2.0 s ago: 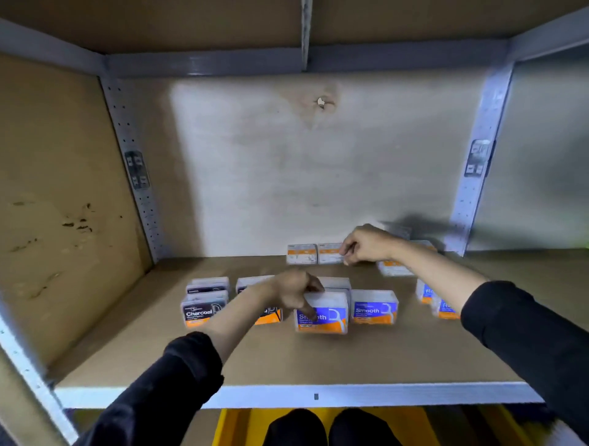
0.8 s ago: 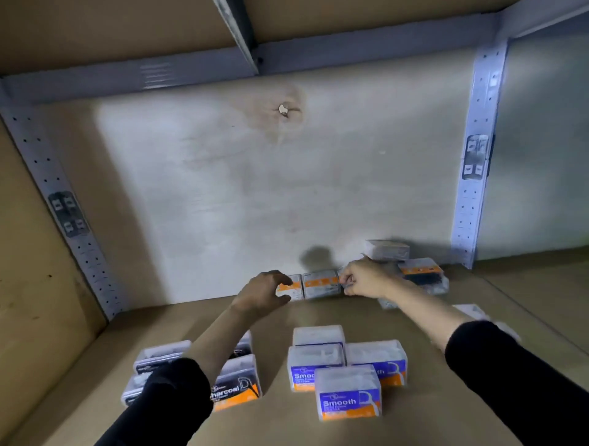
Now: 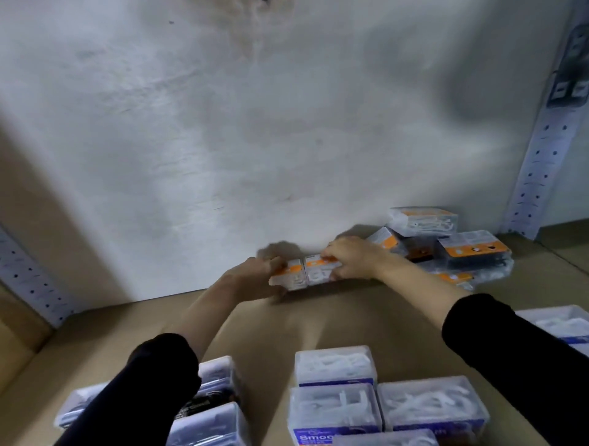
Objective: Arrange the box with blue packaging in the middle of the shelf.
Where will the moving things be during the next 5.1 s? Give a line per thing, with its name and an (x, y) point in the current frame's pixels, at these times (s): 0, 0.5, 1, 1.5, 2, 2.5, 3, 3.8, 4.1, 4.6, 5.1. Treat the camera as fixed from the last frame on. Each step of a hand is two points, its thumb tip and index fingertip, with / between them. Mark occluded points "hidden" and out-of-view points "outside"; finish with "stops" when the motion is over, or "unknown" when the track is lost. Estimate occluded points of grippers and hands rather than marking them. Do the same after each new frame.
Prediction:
blue Round floss pick box: (289, 275) (277, 283) (269, 277) (255, 296) (301, 393) outside outside outside outside outside outside
purple Smooth floss pick box: (321, 269) (326, 263) (326, 259) (355, 268) (458, 348) (559, 390) outside outside outside outside outside
left hand: (284, 286)/(283, 263) (284, 270)/(284, 255) (273, 272)/(271, 257) (265, 295)/(265, 278) (311, 388)/(305, 350) outside/(369, 392) outside/(402, 387) outside/(413, 395) outside/(402, 388) outside/(520, 436) outside
right hand: (326, 276)/(321, 255) (316, 266)/(325, 256) (326, 258)/(324, 249) (360, 267)/(345, 249) (470, 349)/(437, 306) (583, 398)/(524, 331) outside/(570, 337) outside/(522, 420) outside/(467, 407) outside outside

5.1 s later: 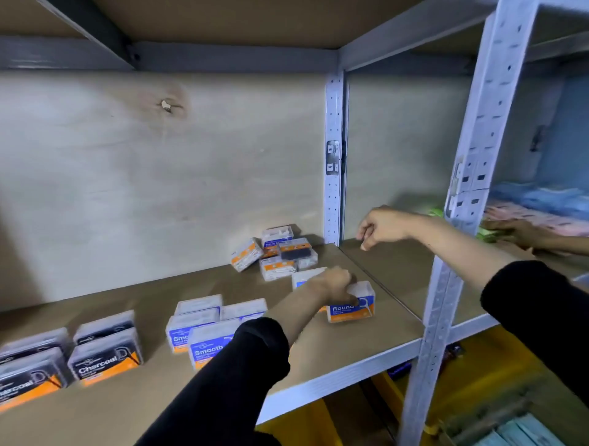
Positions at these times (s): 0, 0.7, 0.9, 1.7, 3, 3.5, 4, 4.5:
blue Round floss pick box: (246, 255) (246, 255) (246, 255) (251, 250) (207, 254) (187, 279) (182, 289) (141, 302)
black Charcoal floss pick box: (294, 249) (294, 249) (294, 249) (291, 247) (282, 250) (272, 265) (269, 270) (233, 284)
left hand: (357, 299)/(349, 281) (369, 294)/(364, 275) (350, 266)/(348, 252) (248, 263)/(240, 248) (203, 256)/(202, 251) (180, 273)/(181, 272) (175, 280)/(180, 278) (131, 294)/(137, 291)
right hand: (361, 248)/(357, 239) (361, 247)/(358, 240) (352, 245)/(348, 238) (293, 257)/(289, 240) (286, 244)/(280, 244) (274, 256)/(269, 257) (270, 261)/(265, 263) (233, 275)/(230, 275)

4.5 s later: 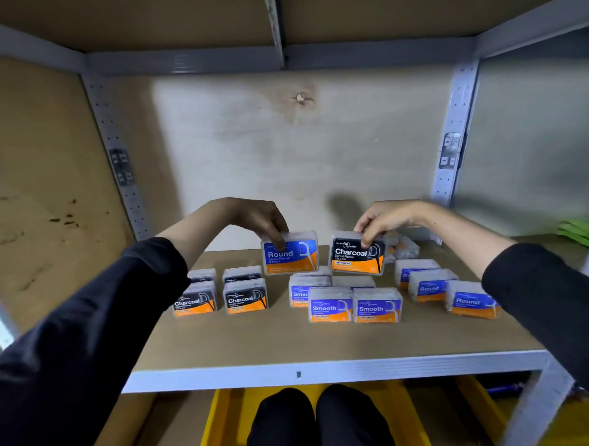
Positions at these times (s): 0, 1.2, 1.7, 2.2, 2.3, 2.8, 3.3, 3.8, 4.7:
blue Round floss pick box: (290, 253) (149, 275) (181, 272) (290, 282) (314, 286) (427, 300) (463, 310) stops
black Charcoal floss pick box: (357, 254) (212, 318) (217, 316) stops
left hand: (285, 245)/(285, 245) (145, 268)/(144, 261) (176, 263)/(177, 258) (285, 275)/(286, 273) (309, 280)/(307, 278) (427, 296)/(416, 286) (466, 306)/(456, 290) (428, 265)/(418, 255) (385, 239)/(386, 228)
right hand: (361, 245)/(356, 246) (211, 311)/(213, 297) (238, 293)/(238, 283) (353, 259)/(351, 251) (371, 255)/(367, 247) (460, 244)/(456, 236) (489, 244)/(485, 239) (451, 239)/(449, 235) (402, 255)/(398, 243)

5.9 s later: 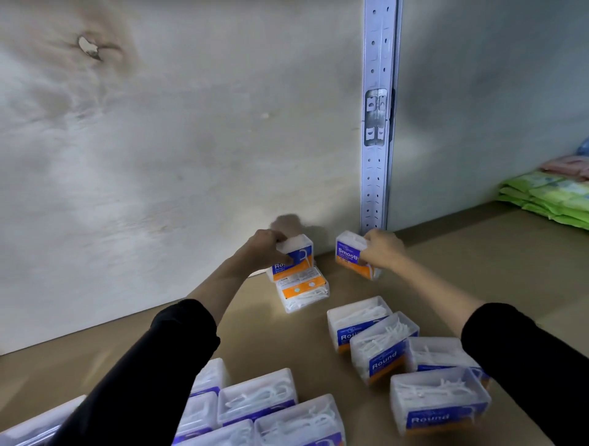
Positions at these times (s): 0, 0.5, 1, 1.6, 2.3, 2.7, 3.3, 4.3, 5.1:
blue Round floss pick box: (291, 257) (256, 294) (224, 429) outside outside outside outside (419, 287) (437, 313)
purple Smooth floss pick box: (357, 256) (360, 272) (389, 328) (389, 337) (271, 429) (252, 439) (250, 437) hidden hidden
left hand: (291, 260)/(286, 242) (258, 291)/(261, 277) (235, 400)/(245, 355) (204, 430)/(219, 380) outside/(107, 409) outside/(65, 426) outside/(91, 421) (408, 284)/(396, 250) (407, 302)/(398, 272)
right hand: (358, 254)/(365, 244) (369, 284)/(354, 266) (412, 371)/(387, 344) (413, 422)/(389, 376) outside outside outside/(211, 445) (462, 309)/(445, 287) (427, 300)/(416, 281)

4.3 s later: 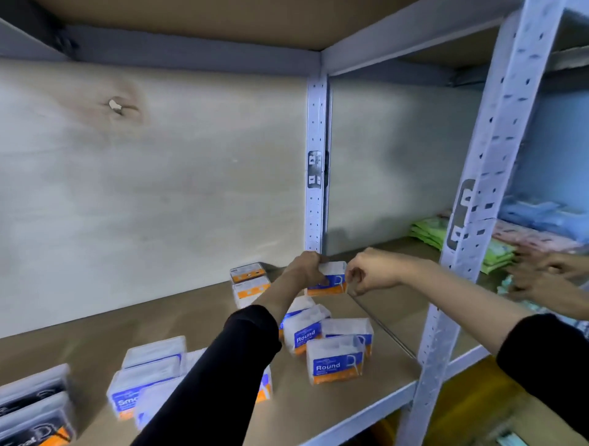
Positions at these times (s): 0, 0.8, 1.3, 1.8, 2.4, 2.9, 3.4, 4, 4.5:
blue Round floss pick box: (327, 279) (337, 299) stops
blue Round floss pick box: (251, 292) (251, 292) (251, 292) (261, 289) (259, 291) (237, 291) (221, 293) (220, 295) (216, 281)
black Charcoal floss pick box: (248, 273) (248, 273) (248, 273) (248, 273) (248, 273) (247, 274) (249, 276) (274, 277) (268, 263)
left hand: (327, 283)/(323, 262) (328, 299)/(326, 279) (269, 281)/(272, 274) (255, 300)/(256, 280) (252, 308)/(254, 282) (229, 300)/(236, 282) (223, 291)/(222, 277) (219, 295)/(221, 282) (212, 280)/(215, 267)
right hand: (350, 291)/(345, 281) (339, 294)/(335, 283) (330, 296)/(328, 278) (330, 298)/(329, 282) (263, 263)/(263, 259) (254, 272)/(251, 267) (252, 286)/(250, 267) (269, 271)/(273, 272) (270, 264)/(271, 256)

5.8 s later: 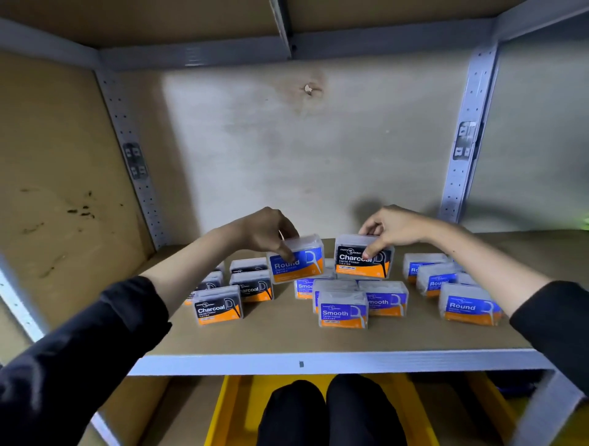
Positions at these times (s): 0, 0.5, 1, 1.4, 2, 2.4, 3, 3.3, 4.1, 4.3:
blue Round floss pick box: (296, 259) (233, 258) (217, 261) (223, 261) (236, 257) (290, 248) (392, 257) (404, 257) (416, 246) (426, 233)
black Charcoal floss pick box: (363, 257) (287, 287) (260, 310) (260, 310) (258, 310) (258, 313) (258, 313) (258, 313) hidden hidden
left hand: (292, 255)/(296, 243) (231, 254)/(237, 236) (214, 258)/(220, 240) (220, 258)/(226, 239) (234, 253)/(240, 234) (285, 244)/(292, 230) (390, 256)/(395, 239) (404, 255)/(407, 239) (415, 243)/(416, 227) (423, 232)/(424, 217)
right hand: (362, 255)/(358, 241) (285, 287)/(284, 264) (256, 306)/(250, 285) (254, 306)/(249, 283) (262, 303)/(257, 282) (334, 292)/(331, 275) (435, 333)/(431, 316) (419, 334)/(421, 319) (418, 333)/(416, 311) (428, 330)/(413, 311)

